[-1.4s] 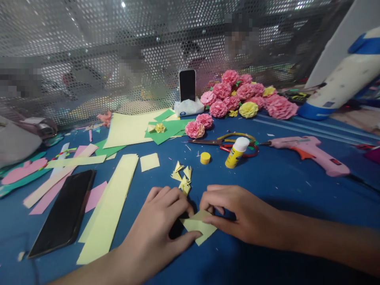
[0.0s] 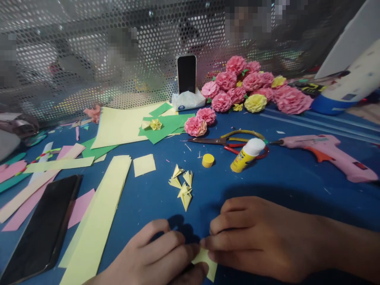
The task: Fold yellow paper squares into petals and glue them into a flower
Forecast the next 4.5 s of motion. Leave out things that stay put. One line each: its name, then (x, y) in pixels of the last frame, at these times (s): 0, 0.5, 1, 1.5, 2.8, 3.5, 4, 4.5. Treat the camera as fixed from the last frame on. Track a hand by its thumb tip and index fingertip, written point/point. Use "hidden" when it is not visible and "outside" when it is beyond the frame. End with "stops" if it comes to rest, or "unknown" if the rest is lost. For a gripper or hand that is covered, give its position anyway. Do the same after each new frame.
yellow paper folded into a petal: (206, 262) (209, 260) (209, 261) (202, 235) (201, 242) (201, 240) (204, 243) (213, 243)
left hand: (199, 263)/(202, 265) (191, 259)/(201, 262) outside/(189, 270) (203, 283)/(191, 255) (188, 266)/(200, 258) (181, 265)/(197, 260) (195, 279)/(203, 265) outside/(226, 272)
right hand: (222, 257)/(220, 260) (220, 257)/(211, 250) (226, 262)/(226, 241) (213, 230)/(222, 234) (213, 252)/(209, 238) (218, 257)/(225, 260) (218, 266)/(209, 240) (210, 238)/(206, 235)

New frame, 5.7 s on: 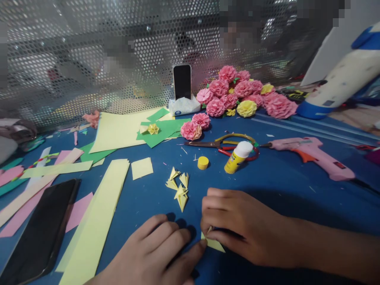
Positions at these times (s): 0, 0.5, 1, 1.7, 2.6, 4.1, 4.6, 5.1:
yellow paper folded into a petal: (213, 243) (209, 237) (208, 236) (209, 236) (203, 226) stops
left hand: (198, 276)/(202, 244) (198, 267)/(203, 246) (197, 271)/(201, 241) (197, 256)/(201, 245) (206, 279)/(207, 238) (208, 275)/(207, 236) (205, 274)/(207, 238) (204, 277)/(207, 238)
right hand: (208, 231)/(211, 242) (214, 222)/(217, 233) (218, 232)/(218, 237) (219, 233)/(233, 239) (216, 217)/(218, 225) (200, 222)/(207, 220) (204, 213)/(203, 211) (215, 224)/(206, 224)

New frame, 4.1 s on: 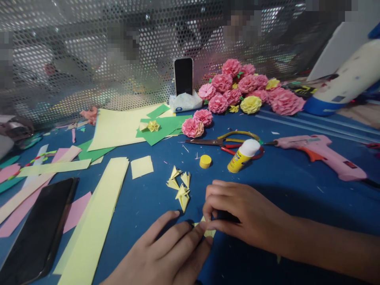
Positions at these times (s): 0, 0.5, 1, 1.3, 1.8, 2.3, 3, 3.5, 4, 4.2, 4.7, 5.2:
yellow paper folded into a petal: (207, 229) (210, 228) (207, 228) (209, 229) (207, 242) (210, 236) (210, 242) (210, 241) (210, 239) (211, 245) (204, 225) (203, 224)
left hand: (212, 282)/(210, 238) (209, 280)/(210, 240) (208, 283)/(210, 240) outside/(210, 242) (188, 263)/(198, 247) outside/(208, 244) (199, 263)/(201, 242) (201, 269)/(200, 236) (202, 270)/(199, 241) (202, 272)/(202, 241) (197, 276)/(205, 239) (198, 275)/(204, 240)
right hand: (203, 225)/(210, 222) (207, 214)/(206, 212) (219, 226)/(209, 226) (211, 222)/(206, 220) (223, 251)/(222, 244) (210, 232)/(202, 217) (214, 226)/(208, 234) (219, 237)/(210, 237) (218, 257)/(220, 242) (214, 268)/(209, 237) (210, 222)/(213, 225) (208, 216)/(209, 220)

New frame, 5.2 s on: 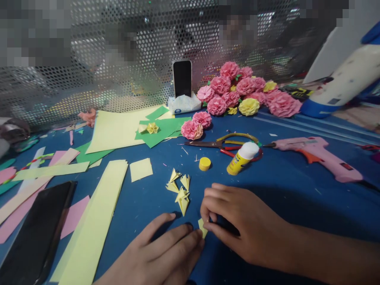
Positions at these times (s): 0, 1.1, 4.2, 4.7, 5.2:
yellow paper folded into a petal: (203, 227) (205, 226) (201, 194) (203, 197) (198, 196)
right hand: (208, 219)/(209, 224) (218, 238)/(211, 239) (222, 200)/(206, 203) (226, 202)/(211, 212) (224, 217)/(210, 229)

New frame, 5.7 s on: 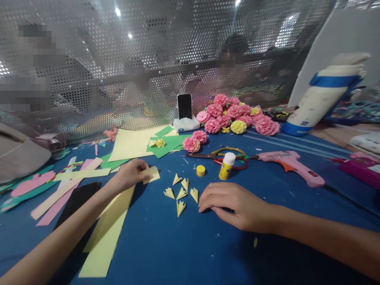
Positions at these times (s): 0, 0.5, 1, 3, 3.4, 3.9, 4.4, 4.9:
yellow paper square: (151, 174) (152, 171) (141, 156) (200, 238) (204, 237) (202, 240) (204, 246) (202, 239)
left hand: (150, 172)/(148, 166) (150, 168)/(147, 165) (146, 156)/(149, 156) unknown
right hand: (211, 204)/(202, 214) (211, 205)/(203, 215) (212, 204)/(202, 214) (211, 241)/(199, 236) (218, 242)/(218, 253) (205, 252)/(211, 234) (212, 242)/(219, 246) (205, 227)/(214, 231)

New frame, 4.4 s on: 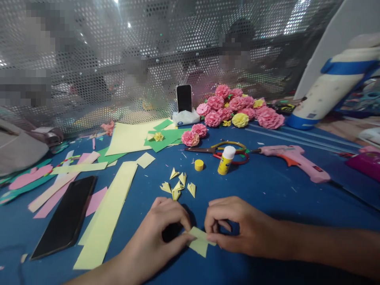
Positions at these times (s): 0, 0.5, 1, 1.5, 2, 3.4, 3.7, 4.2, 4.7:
yellow paper square: (200, 241) (198, 234) (201, 237) (201, 237) (198, 236) (200, 231) (198, 222) (204, 229) (202, 240)
left hand: (192, 229)/(188, 237) (192, 223)/(190, 225) (188, 237)/(194, 236) (188, 242)/(195, 241) (186, 239)/(194, 241) (191, 233)/(191, 225) (189, 213)/(189, 220) (202, 235)/(194, 251) (195, 229)/(193, 219)
right hand: (208, 237)/(215, 242) (202, 222)/(211, 226) (210, 235)/(203, 234) (214, 234)/(202, 235) (212, 236)/(197, 232) (197, 220)/(207, 226) (200, 216)/(209, 223) (204, 218)/(199, 224) (206, 231)/(197, 220)

